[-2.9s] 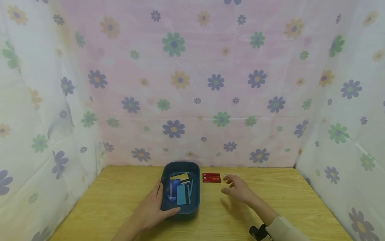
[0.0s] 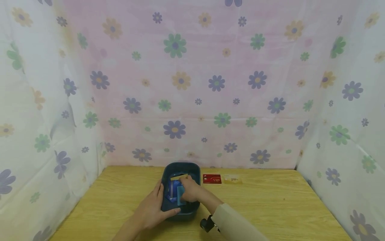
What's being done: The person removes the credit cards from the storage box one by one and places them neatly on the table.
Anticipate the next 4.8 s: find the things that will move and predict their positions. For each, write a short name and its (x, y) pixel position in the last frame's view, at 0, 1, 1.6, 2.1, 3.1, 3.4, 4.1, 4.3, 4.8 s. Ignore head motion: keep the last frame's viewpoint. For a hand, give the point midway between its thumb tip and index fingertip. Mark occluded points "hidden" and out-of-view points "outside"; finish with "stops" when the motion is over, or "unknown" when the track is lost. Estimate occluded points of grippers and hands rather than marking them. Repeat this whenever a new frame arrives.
light blue card with black stripe: (181, 195) (179, 197) (180, 197) (183, 195) (199, 184) (200, 184) (208, 184) (213, 183) (229, 184)
right hand: (175, 190) (177, 194) (175, 191) (178, 187) (199, 178) (200, 180) (208, 179) (213, 179) (228, 181)

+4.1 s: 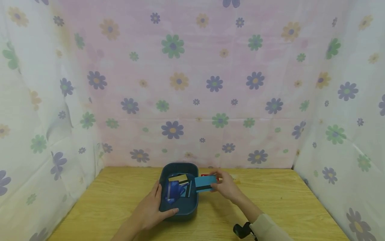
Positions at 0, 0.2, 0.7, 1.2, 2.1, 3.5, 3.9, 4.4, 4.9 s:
light blue card with black stripe: (206, 184) (210, 183) (226, 184) (239, 182) (252, 179) stops
right hand: (206, 180) (211, 179) (226, 181) (240, 179) (254, 176) (250, 177) (250, 177) (250, 177) (254, 175)

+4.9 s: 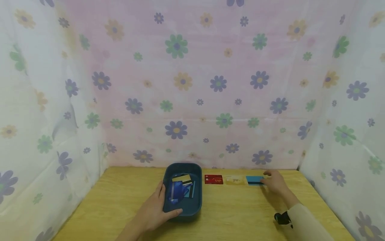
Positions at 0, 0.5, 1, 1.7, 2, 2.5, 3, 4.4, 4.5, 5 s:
right hand: (258, 176) (257, 179) (246, 181) (233, 186) (230, 188) (223, 190) (217, 191) (194, 191) (191, 190) (182, 188)

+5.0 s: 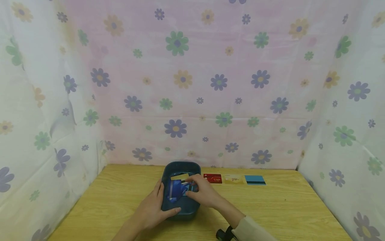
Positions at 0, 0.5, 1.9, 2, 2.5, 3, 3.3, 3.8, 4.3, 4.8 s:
right hand: (181, 187) (175, 183) (171, 185) (171, 185) (172, 183) stops

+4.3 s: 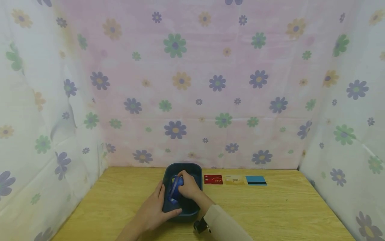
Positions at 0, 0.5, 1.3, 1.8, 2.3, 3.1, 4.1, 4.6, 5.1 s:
dark blue card with silver stripe: (177, 187) (177, 187) (176, 186) (177, 185) (184, 185) (198, 181) (206, 183) (216, 184) (217, 189)
right hand: (175, 181) (175, 182) (174, 180) (174, 179) (180, 177) (197, 175) (206, 179) (216, 182) (217, 185)

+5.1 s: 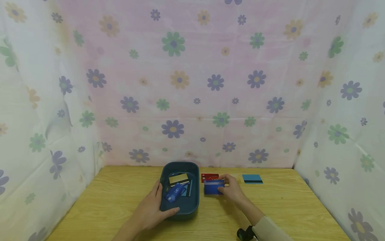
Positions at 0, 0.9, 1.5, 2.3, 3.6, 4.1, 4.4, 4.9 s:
right hand: (214, 184) (210, 187) (210, 187) (210, 188) (210, 184) (208, 183) (205, 184) (197, 186)

